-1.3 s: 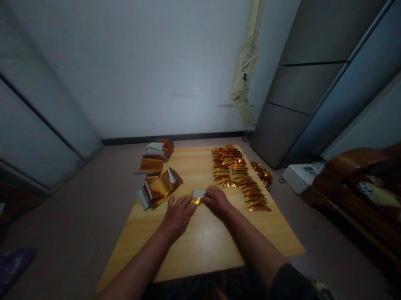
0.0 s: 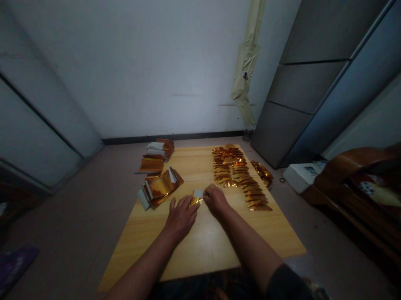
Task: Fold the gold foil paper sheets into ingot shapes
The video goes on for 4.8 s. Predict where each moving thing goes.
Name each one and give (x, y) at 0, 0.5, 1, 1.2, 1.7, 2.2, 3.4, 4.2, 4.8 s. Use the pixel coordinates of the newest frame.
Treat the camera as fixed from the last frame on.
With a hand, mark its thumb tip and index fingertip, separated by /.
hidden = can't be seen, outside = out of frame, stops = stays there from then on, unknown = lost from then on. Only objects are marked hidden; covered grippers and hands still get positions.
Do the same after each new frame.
left hand: (192, 212)/(199, 205) (193, 212)/(199, 205) (192, 212)/(199, 204) (192, 213)/(200, 204) (193, 212)/(200, 204) (194, 201)/(195, 202) (193, 206)/(199, 199) (195, 207)/(196, 206) (196, 204)/(199, 192)
right hand: (206, 196)/(204, 197) (205, 199)/(203, 197) (201, 199)/(202, 196) (200, 197)/(203, 195) (204, 199)/(204, 196) (205, 204)/(202, 205) (202, 207)/(196, 210) (200, 203)/(201, 205) (200, 202)/(200, 204)

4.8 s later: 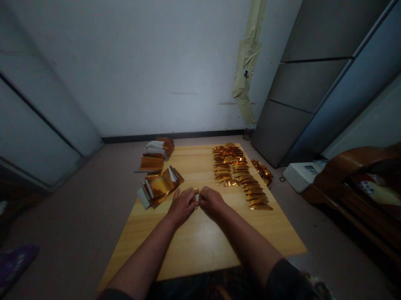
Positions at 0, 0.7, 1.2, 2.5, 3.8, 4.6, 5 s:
left hand: (196, 203)/(199, 191) (195, 204)/(198, 198) (194, 204)/(198, 192) (194, 202)/(195, 186) (191, 202)/(190, 206) (190, 205)/(193, 203) (189, 207)/(194, 203)

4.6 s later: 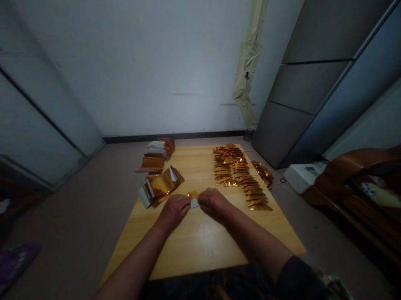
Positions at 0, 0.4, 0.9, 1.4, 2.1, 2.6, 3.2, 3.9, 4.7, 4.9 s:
left hand: (190, 205)/(193, 203) (189, 207)/(194, 203) (188, 205)/(193, 203) (189, 206)/(192, 204) (187, 202)/(190, 201) (185, 202)/(190, 201) (185, 199)/(186, 203) (186, 196)/(183, 200) stops
right hand: (200, 204)/(200, 205) (198, 205)/(200, 205) (198, 203)/(200, 205) (196, 203)/(199, 204) (198, 200)/(197, 199) (198, 197)/(200, 198) (200, 195)/(200, 196) (200, 194)/(201, 194) (200, 194)/(202, 193) unknown

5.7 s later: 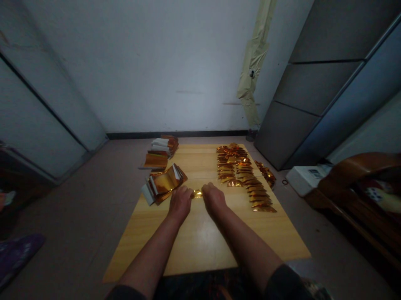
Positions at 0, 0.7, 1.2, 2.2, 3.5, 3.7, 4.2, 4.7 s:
gold foil paper sheet: (198, 193) (196, 194) (196, 193) (197, 194) (198, 193) (196, 194) (190, 194) (190, 195)
left hand: (190, 195)/(193, 196) (185, 196)/(193, 194) (189, 195)/(193, 195) (185, 197)/(193, 194) (186, 197)/(194, 193) (186, 197)/(193, 194) (183, 196)/(186, 196) (183, 197)/(184, 197)
right hand: (202, 192)/(202, 193) (196, 194)/(202, 192) (196, 194)/(202, 190) (207, 193)/(204, 193) (204, 199)/(204, 193) (201, 196)/(199, 193) (195, 195)/(193, 193) (189, 198)/(192, 190)

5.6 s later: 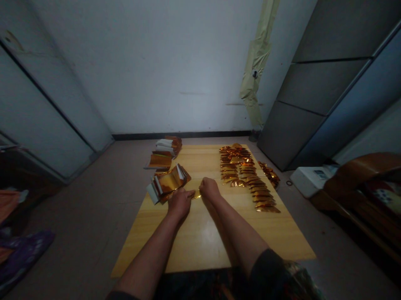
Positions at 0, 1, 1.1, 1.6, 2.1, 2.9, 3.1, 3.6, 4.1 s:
left hand: (189, 196)/(194, 192) (193, 198)/(198, 192) (194, 198)/(198, 192) (195, 196)/(197, 194) (194, 195)/(195, 193) (193, 194)/(196, 194) (195, 195)/(197, 195) (195, 197)/(197, 201) (197, 195)/(198, 191)
right hand: (203, 189)/(201, 188) (203, 195)/(202, 196) (202, 194)/(202, 195) (202, 192)/(203, 195) (200, 194)/(202, 193) (201, 195)/(203, 195) (203, 195)/(205, 197) (205, 196)/(206, 198) (207, 197)/(205, 195)

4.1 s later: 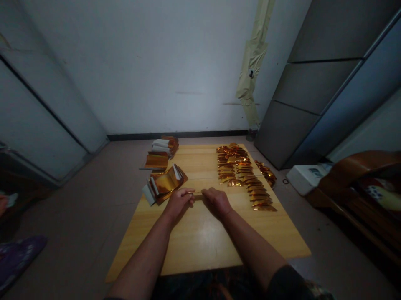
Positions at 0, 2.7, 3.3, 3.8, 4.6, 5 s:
gold foil paper sheet: (198, 195) (200, 194) (201, 193) (205, 191) (244, 164) (242, 163)
left hand: (194, 195)/(196, 191) (196, 192)/(198, 187) (196, 190)/(198, 188) (199, 188)/(201, 185) (205, 194)/(205, 191) (204, 196)/(205, 193)
right hand: (205, 197)/(202, 195) (205, 190)/(204, 193) (207, 190)/(205, 191) (211, 189)/(210, 189) (243, 167)/(243, 166) (242, 166)/(242, 166)

